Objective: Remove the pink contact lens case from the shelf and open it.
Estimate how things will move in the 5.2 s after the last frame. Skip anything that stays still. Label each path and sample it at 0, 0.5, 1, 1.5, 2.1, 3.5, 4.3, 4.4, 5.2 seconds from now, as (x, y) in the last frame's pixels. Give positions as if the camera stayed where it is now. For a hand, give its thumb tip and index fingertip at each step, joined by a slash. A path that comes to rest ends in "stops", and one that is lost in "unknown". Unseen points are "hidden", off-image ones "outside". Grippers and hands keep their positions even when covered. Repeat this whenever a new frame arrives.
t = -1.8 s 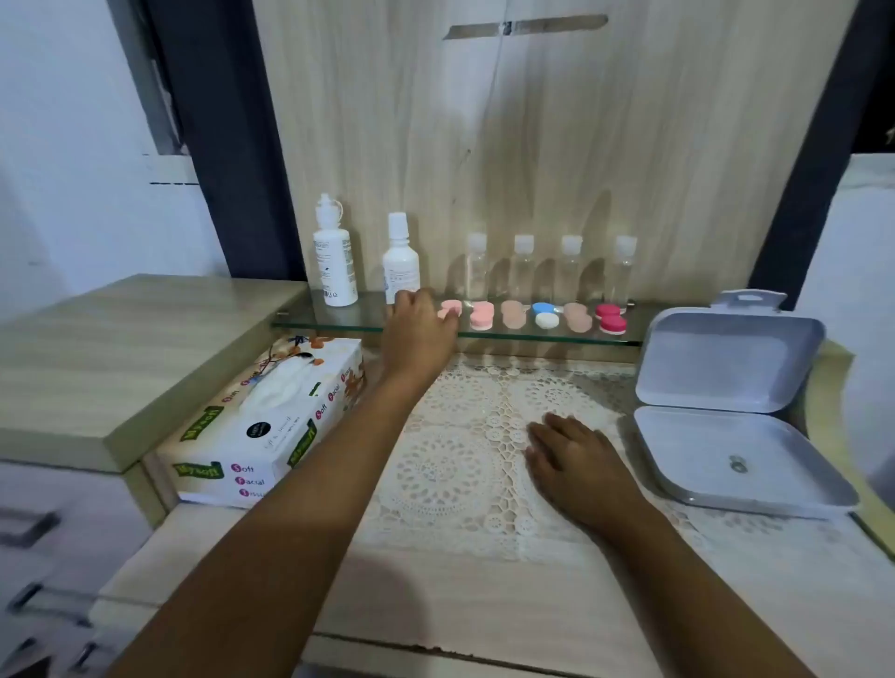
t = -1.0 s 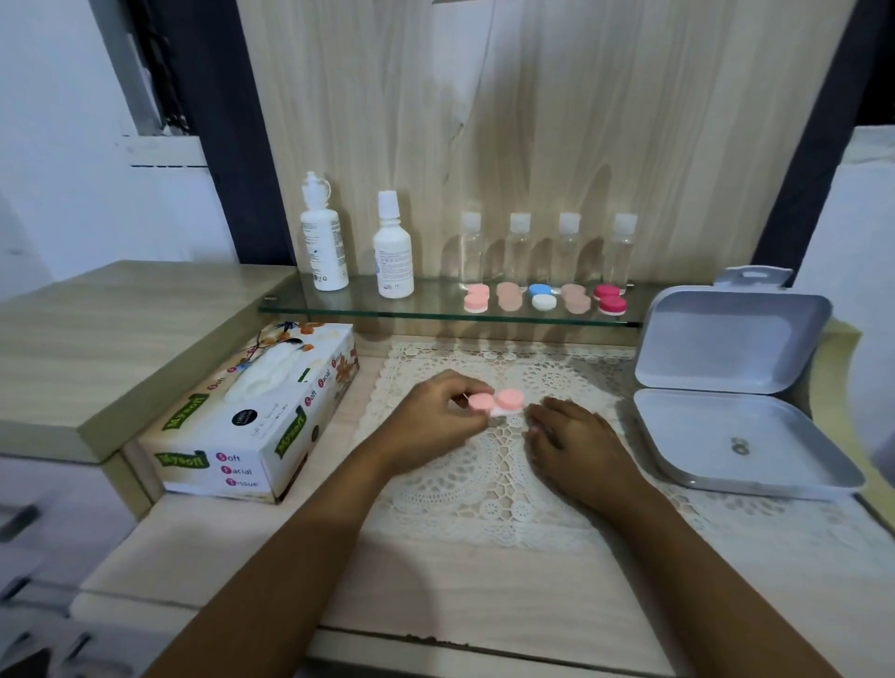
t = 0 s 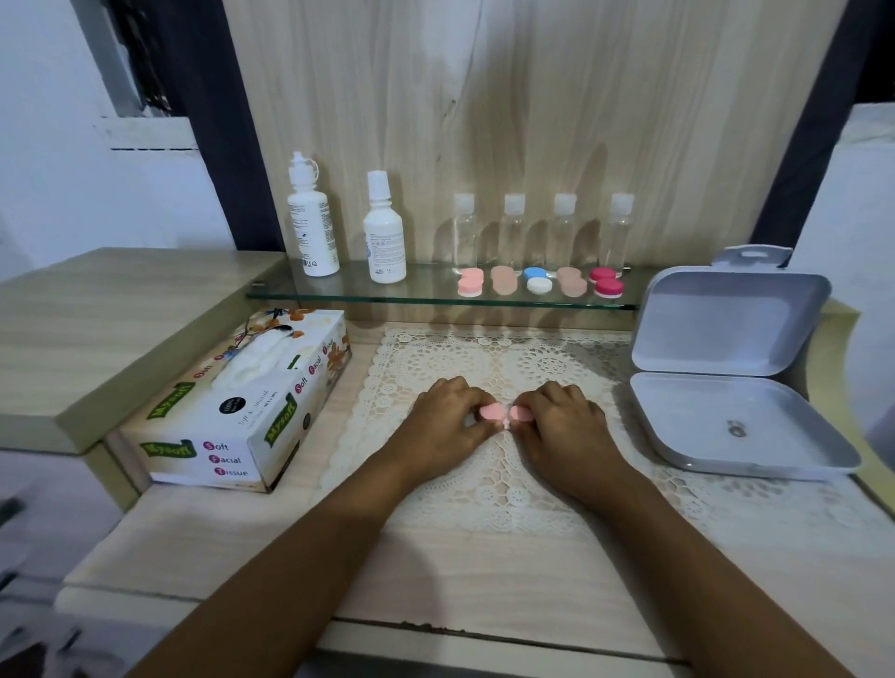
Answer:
white contact lens case base: (506, 422) (506, 423) (503, 420) (502, 419) (502, 422) (503, 422) (503, 422) (503, 420) (559, 367)
pink lens case cap: (492, 411) (494, 415) (473, 374) (483, 383) stops
pink lens case cap: (520, 412) (520, 414) (518, 413) (519, 414) (518, 416) (522, 405) (520, 392) stops
left hand: (505, 419)/(500, 398) (489, 417)/(511, 385) (481, 377)/(477, 354) (474, 383)/(484, 364) (493, 420)/(496, 401) (492, 419)/(493, 399) (492, 419)/(496, 403) (491, 418)/(495, 402) (483, 415)/(472, 381)
right hand: (510, 411)/(511, 396) (511, 410)/(511, 397) (513, 411)/(510, 399) (513, 412)/(510, 398) (510, 416)/(506, 397) (519, 409)/(520, 386) (520, 397)/(523, 387) (504, 420)/(515, 398) (567, 378)/(576, 359)

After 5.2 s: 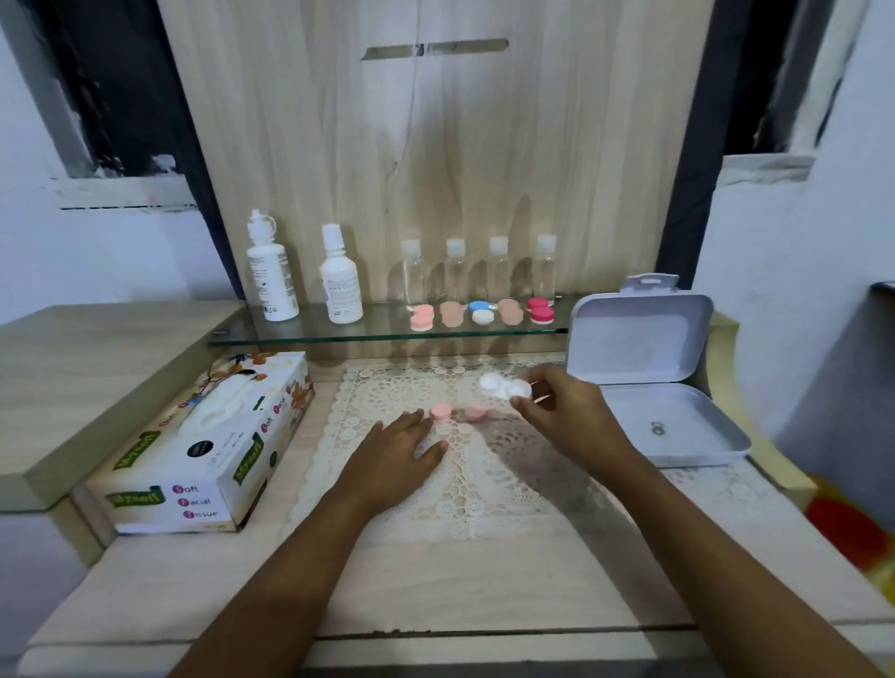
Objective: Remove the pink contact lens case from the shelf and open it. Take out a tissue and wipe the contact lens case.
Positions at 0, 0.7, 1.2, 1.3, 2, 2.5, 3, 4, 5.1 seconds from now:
white contact lens case base: (505, 387) (571, 382) (618, 378) (627, 378) (477, 434) (473, 441) stops
white tissue: (221, 400) (221, 400) (221, 400) (221, 400) (221, 400) (221, 400) (228, 384) (225, 348) (310, 313)
left hand: (443, 437)/(431, 407) (445, 439)/(435, 407) (445, 438)/(435, 408) (445, 438)/(435, 408) (433, 435)/(434, 407) (390, 357)/(400, 351) (244, 388)/(238, 403) (242, 313)/(223, 308) (284, 245)/(295, 248)
right hand: (513, 396)/(520, 378) (671, 414)/(630, 394) (660, 409)/(624, 388) (636, 394)/(619, 372) (487, 425)/(489, 408) (484, 439)/(487, 423) stops

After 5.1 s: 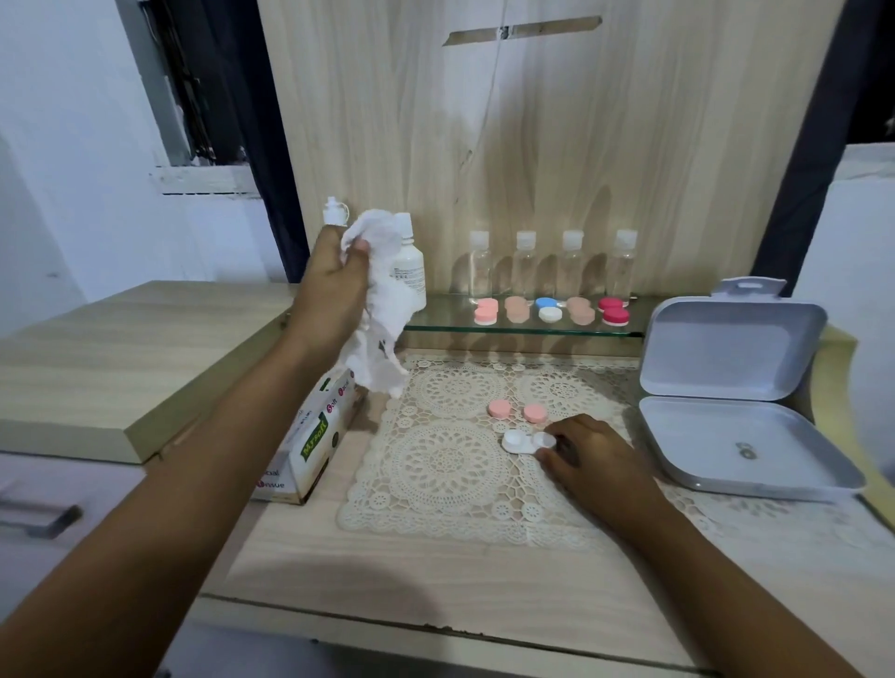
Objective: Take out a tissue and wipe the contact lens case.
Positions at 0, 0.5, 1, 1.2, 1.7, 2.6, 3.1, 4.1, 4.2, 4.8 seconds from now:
white tissue: (380, 301) (473, 431) (492, 401) (526, 419) (524, 434) (526, 432) (526, 434) (525, 433) (526, 433) (513, 420)
left hand: (358, 233)/(368, 235) (484, 409)/(475, 400) (494, 395)/(500, 398) (530, 412)/(531, 406) (514, 438)/(514, 429) (524, 436)/(519, 422) (519, 437)/(517, 428) (521, 437)/(514, 431) (522, 436)/(518, 433) (516, 421)/(506, 426)

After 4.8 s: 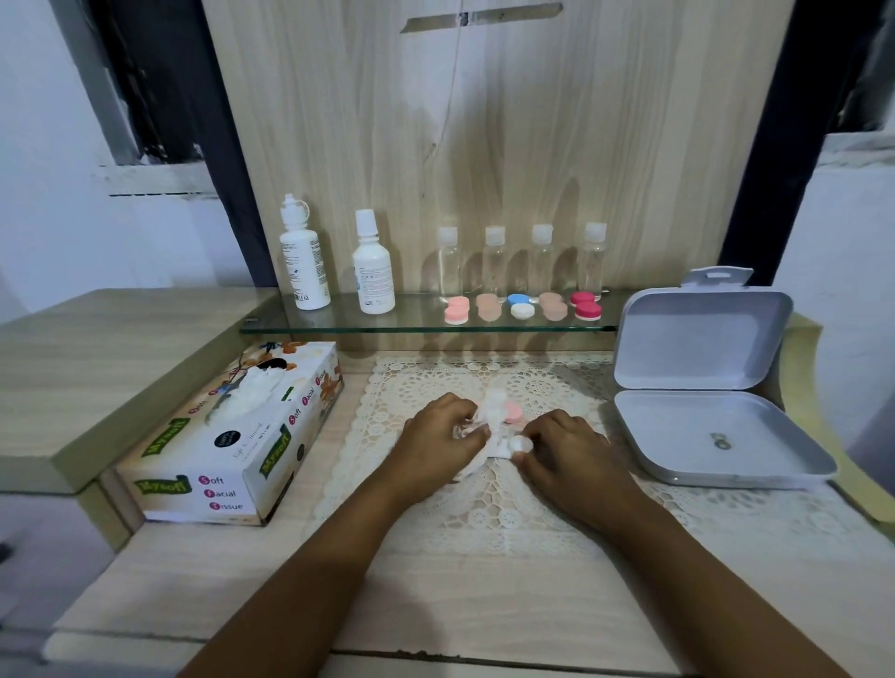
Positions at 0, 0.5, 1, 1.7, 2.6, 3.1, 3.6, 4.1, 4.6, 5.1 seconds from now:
white contact lens case base: (510, 447) (507, 446) (507, 446) (498, 448) (497, 448) (498, 449) (497, 448) (497, 449) (505, 427) (514, 412)
white tissue: (487, 422) (489, 418) (567, 450) (519, 448) (517, 448) (517, 449) (517, 450) (519, 453) (550, 459) (559, 456)
left hand: (491, 422)/(481, 427) (487, 402)/(495, 400) (481, 397)/(487, 392) (503, 445)/(502, 430) (502, 445)/(501, 429) (502, 445)/(501, 429) (503, 445)/(504, 426) (501, 445)/(503, 426) (493, 407)/(502, 415) (512, 431)/(503, 401)
right hand: (512, 444)/(517, 425) (528, 393)/(514, 390) (579, 384)/(583, 396) (522, 442)/(505, 434) (520, 441)/(511, 423) (520, 441)/(510, 425) (522, 446)/(508, 426) (522, 451)/(508, 436) (530, 418)/(523, 397) (550, 405)/(549, 382)

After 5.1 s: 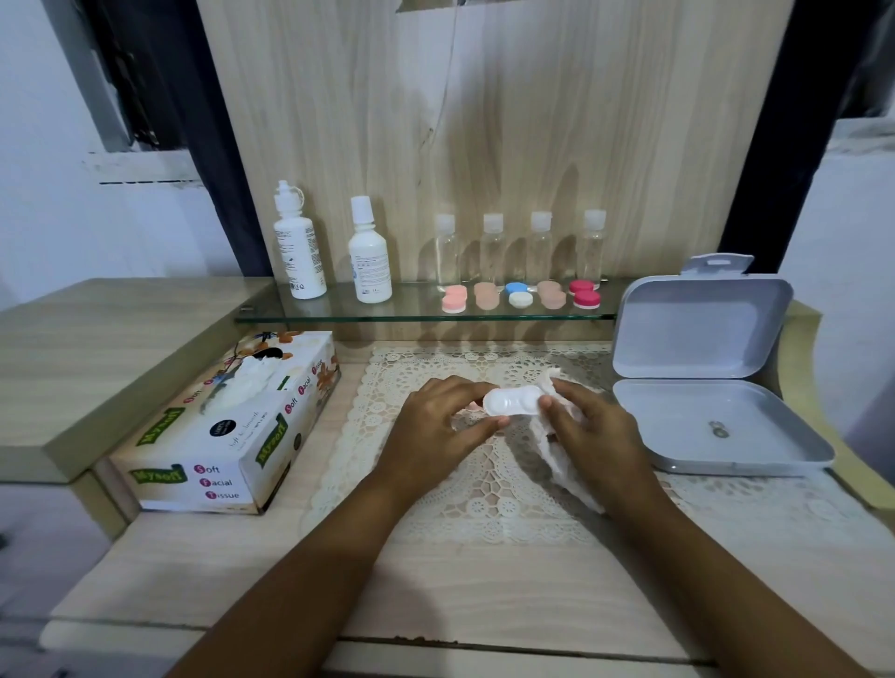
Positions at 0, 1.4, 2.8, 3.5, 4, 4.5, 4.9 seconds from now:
white contact lens case base: (512, 401) (508, 404) (500, 418) (497, 416) (500, 401) stops
white tissue: (557, 445) (544, 391) (525, 404) (524, 413) (540, 395) (537, 403) (528, 421)
right hand: (549, 394)/(547, 371) (549, 415)/(539, 388) (531, 424)/(511, 403) (527, 432)/(499, 415) (551, 423)/(528, 393) (542, 424)/(518, 394) (536, 425)/(508, 401)

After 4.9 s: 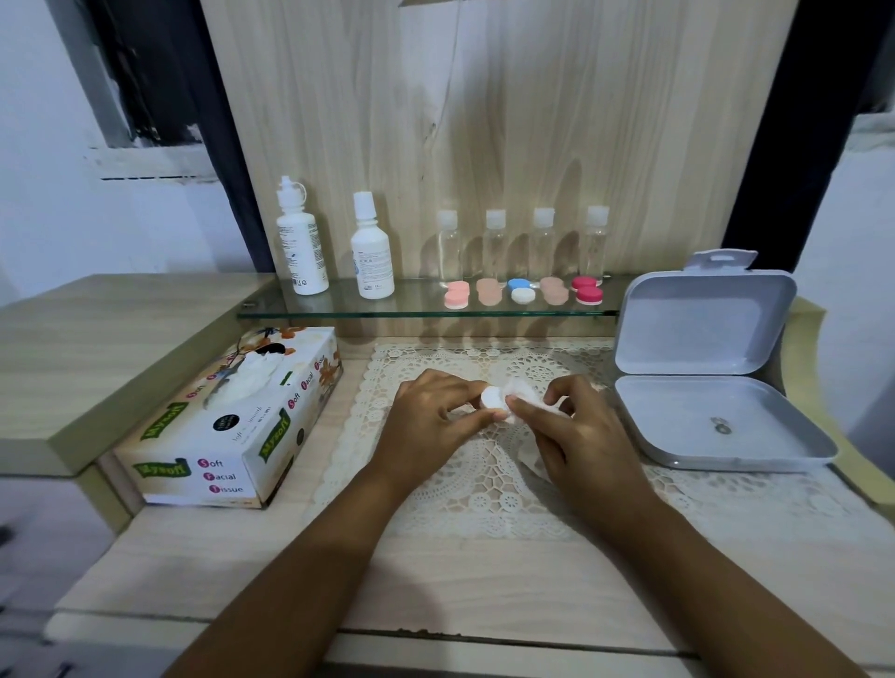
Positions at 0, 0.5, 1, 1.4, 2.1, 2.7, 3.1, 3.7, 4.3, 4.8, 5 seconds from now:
white contact lens case base: (498, 400) (508, 393) (516, 404) (492, 421) (494, 423) (494, 423) (494, 423) (494, 423) (494, 423) hidden hidden
white tissue: (530, 417) (541, 462) (545, 463) (549, 476) (543, 436) (554, 418) (547, 411) (530, 392) (216, 499) outside outside
left hand: (505, 412)/(497, 386) (507, 410)/(497, 377) (495, 398)/(504, 390) (483, 412)/(483, 391) (470, 396)/(473, 389) (457, 409)/(452, 389) (456, 409)/(451, 386) (444, 401)/(447, 378) (113, 569)/(128, 501) outside outside
right hand: (538, 420)/(510, 396) (539, 401)/(530, 374) (523, 402)/(533, 394) (543, 414)/(534, 409) (538, 428)/(552, 437) (544, 429)/(543, 390) (570, 431)/(564, 421) (541, 396)/(533, 376) (225, 505)/(224, 465) outside outside

